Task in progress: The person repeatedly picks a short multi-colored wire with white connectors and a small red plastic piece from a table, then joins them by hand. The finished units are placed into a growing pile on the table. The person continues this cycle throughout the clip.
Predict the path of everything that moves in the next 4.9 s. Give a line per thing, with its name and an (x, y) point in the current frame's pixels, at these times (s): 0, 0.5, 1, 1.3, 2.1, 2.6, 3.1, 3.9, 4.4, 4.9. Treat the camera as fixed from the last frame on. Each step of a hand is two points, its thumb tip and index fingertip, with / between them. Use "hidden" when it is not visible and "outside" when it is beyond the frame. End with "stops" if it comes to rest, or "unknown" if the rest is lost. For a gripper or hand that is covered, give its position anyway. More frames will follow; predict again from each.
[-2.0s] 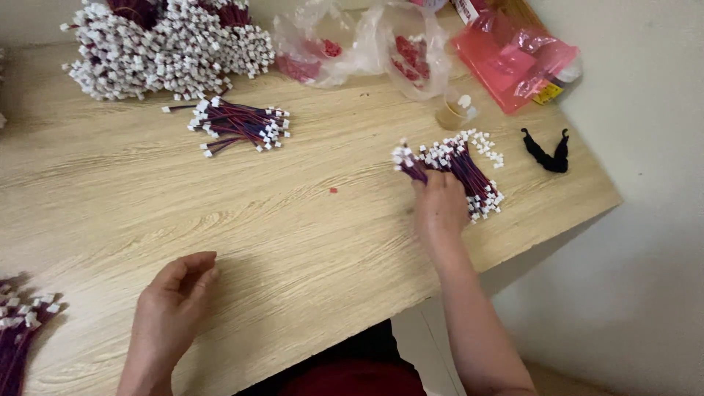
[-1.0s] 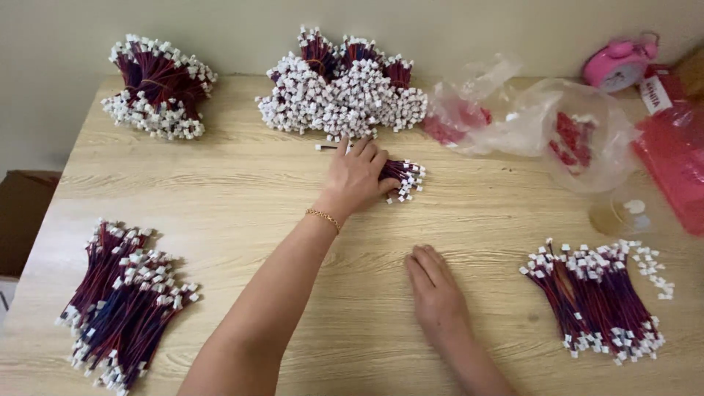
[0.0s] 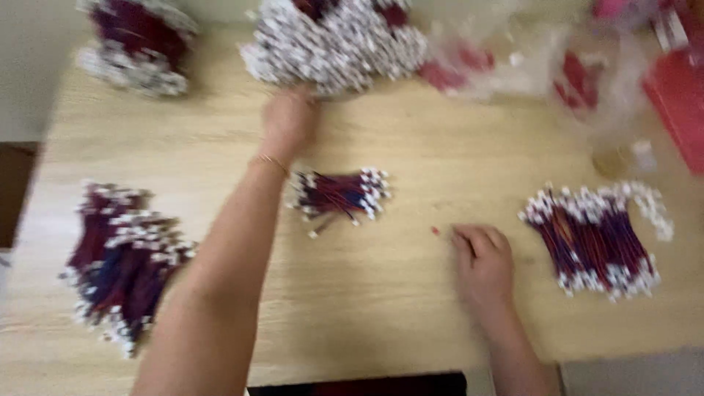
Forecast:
short wire with white connectors: (324, 98) (313, 93) (353, 240) (354, 245) (335, 274) (334, 273) (357, 270) hidden hidden (370, 282)
small red plastic piece: (435, 230) (414, 251) (385, 280) (347, 287) (323, 284) (321, 281) hidden hidden hidden hidden
left hand: (311, 103)/(308, 98) (304, 99)/(298, 97) (313, 234)/(307, 217) (314, 257)/(311, 250) (310, 265)/(311, 250) (313, 261)/(309, 247) (331, 269)/(332, 260) unknown
right hand: (458, 231)/(454, 228) (439, 226)/(442, 226) (393, 281)/(389, 273) (358, 291)/(359, 272) (326, 286)/(318, 275) (324, 286)/(316, 274) (335, 286)/(336, 281) (459, 44)/(453, 42) (431, 50)/(435, 56) (423, 51)/(425, 68)

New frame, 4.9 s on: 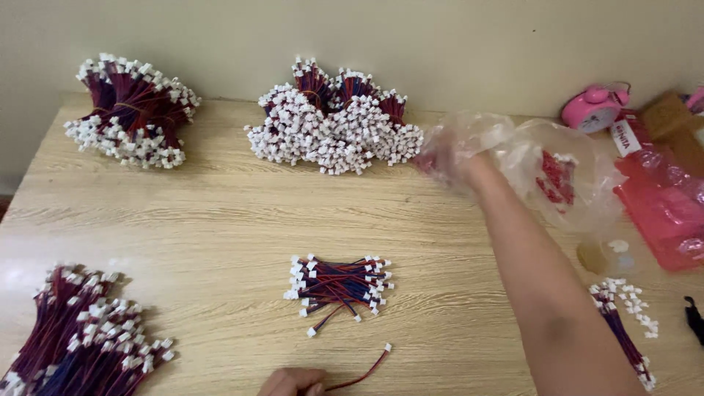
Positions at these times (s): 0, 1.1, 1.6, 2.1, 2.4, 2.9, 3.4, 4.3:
short wire with white connectors: hidden hidden hidden (300, 321) (297, 337) (322, 382) (326, 381) (335, 388)
handful of small red plastic pieces: (431, 161) (452, 288) stops
small red plastic piece: hidden hidden (471, 302) (437, 337) (394, 379) outside outside hidden
left hand: (322, 386)/(326, 376) (300, 346)/(294, 328) (295, 306)/(293, 297) (284, 343)/(282, 338) (277, 359)/(275, 354) (310, 387)/(302, 360) (314, 392)/(308, 366) outside/(325, 385)
right hand: (423, 150)/(426, 165) (462, 279)/(457, 261) (478, 302)/(483, 280) (436, 349)/(439, 327) (396, 385)/(395, 371) outside outside outside

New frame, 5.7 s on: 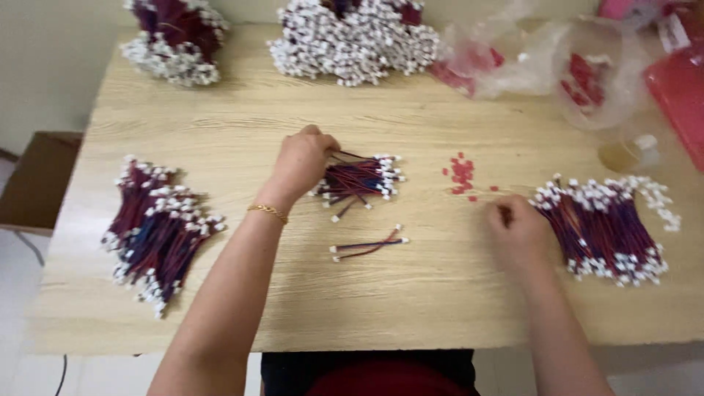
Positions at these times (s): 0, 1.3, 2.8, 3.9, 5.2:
short wire with white connectors: (350, 154) (381, 209) (351, 225) (367, 248) (367, 248)
short wire with white connectors: hidden hidden hidden (338, 163) (354, 198)
small red plastic piece: (473, 199) (354, 240) (340, 235) hidden hidden
small red plastic piece: (494, 188) (494, 188) (494, 188) hidden (396, 214)
left hand: (330, 149)/(335, 151) (336, 224)/(335, 209) (344, 235)/(337, 212) (322, 164)/(323, 157) (323, 201)/(321, 192)
right hand: (485, 210)/(491, 209) (359, 244)/(357, 232) (343, 240)/(335, 231) (470, 202)/(467, 193) (395, 223)/(399, 203)

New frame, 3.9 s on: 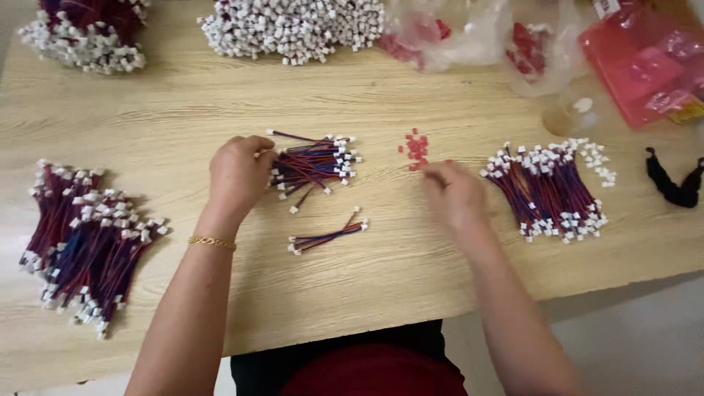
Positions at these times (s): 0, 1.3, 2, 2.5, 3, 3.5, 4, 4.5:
short wire with white connectors: (288, 152) (303, 188) (303, 216) (304, 225) (315, 226) (316, 226) (322, 215) (323, 213)
small red plastic piece: hidden (339, 204) (270, 229) (281, 234) (297, 233) hidden hidden hidden
left hand: (270, 154)/(270, 146) (270, 194)/(268, 185) (284, 227)/(278, 211) (286, 223)/(282, 209) (294, 223)/(290, 211) (284, 213)/(286, 203) (288, 159)/(287, 152) (304, 209)/(308, 200)
right hand: (425, 180)/(421, 172) (347, 209)/(348, 189) (284, 223)/(278, 215) (292, 228)/(284, 219) (304, 230)/(296, 220) (308, 229)/(305, 226) (314, 219)/(309, 207) (314, 218)/(307, 208)

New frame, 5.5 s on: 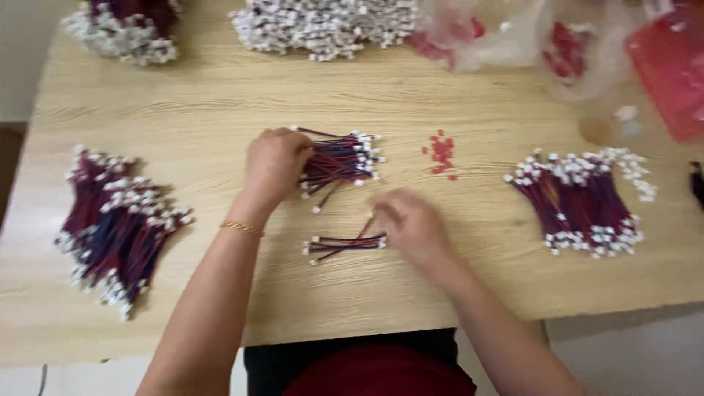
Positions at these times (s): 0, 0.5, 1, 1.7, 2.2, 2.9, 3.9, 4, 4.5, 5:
short wire with white connectors: (321, 143) (314, 153) (315, 215) (314, 218) (333, 221) (331, 221) (326, 235) (320, 245) (347, 241) hidden
short wire with white connectors: hidden hidden hidden hidden hidden hidden hidden hidden (305, 117) (351, 193)
small red plastic piece: (452, 177) (447, 174) (331, 227) (299, 230) (309, 225) (310, 226) hidden hidden hidden hidden
left hand: (311, 151)/(309, 145) (289, 161)/(288, 150) (294, 211)/(291, 200) (303, 222)/(298, 207) (311, 216)/(305, 202) (310, 219)/(305, 204) (289, 201)/(292, 188) (279, 165)/(280, 151) (266, 137)/(265, 125) (302, 205)/(300, 194)
right hand: (381, 211)/(374, 205) (447, 176)/(453, 172) (341, 230)/(337, 213) (304, 231)/(297, 221) (315, 225)/(313, 216) (315, 225)/(310, 220) (321, 233)/(316, 228) (326, 239)/(317, 235) (446, 184)/(446, 172) (442, 168)/(445, 166)

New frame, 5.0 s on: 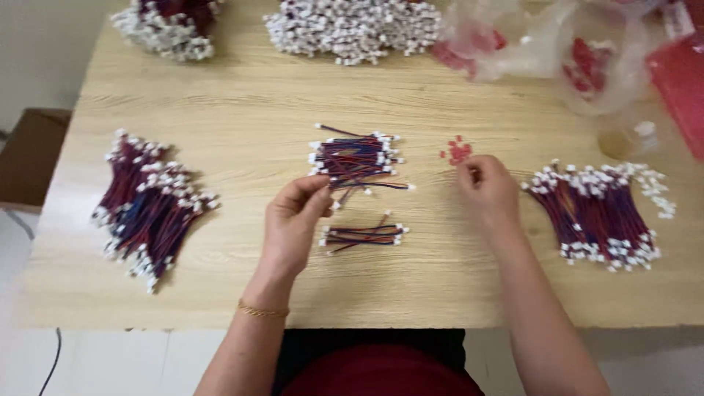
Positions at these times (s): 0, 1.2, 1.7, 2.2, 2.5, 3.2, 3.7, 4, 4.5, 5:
short wire with white connectors: (372, 185) (358, 209) (365, 210) (360, 229) (348, 227) (365, 231) hidden hidden hidden hidden
short wire with white connectors: hidden hidden hidden hidden hidden (332, 141) (359, 189) (350, 196) (348, 203) (349, 205)
small red plastic piece: (462, 166) (341, 210) (348, 209) (347, 231) hidden hidden hidden hidden hidden hidden
small red plastic piece: hidden hidden hidden hidden hidden hidden (387, 186) (354, 203) (338, 204) (335, 207)
left hand: (326, 192)/(325, 181) (336, 209)/(329, 190) (341, 212)/(335, 194) (344, 234)/(340, 212) (323, 205)/(327, 188) (314, 140)/(319, 135) (317, 182)/(321, 178) (327, 196)/(327, 188) (331, 203)/(324, 186) (333, 207)/(330, 190)
right hand: (461, 167)/(465, 165) (341, 214)/(336, 203) (344, 213)/(345, 206) (345, 234)/(345, 226) (345, 227)/(342, 223) (439, 151)/(445, 150) (387, 188)/(392, 173) (354, 204)/(351, 196) (340, 209)/(342, 202) (335, 214)/(332, 204)

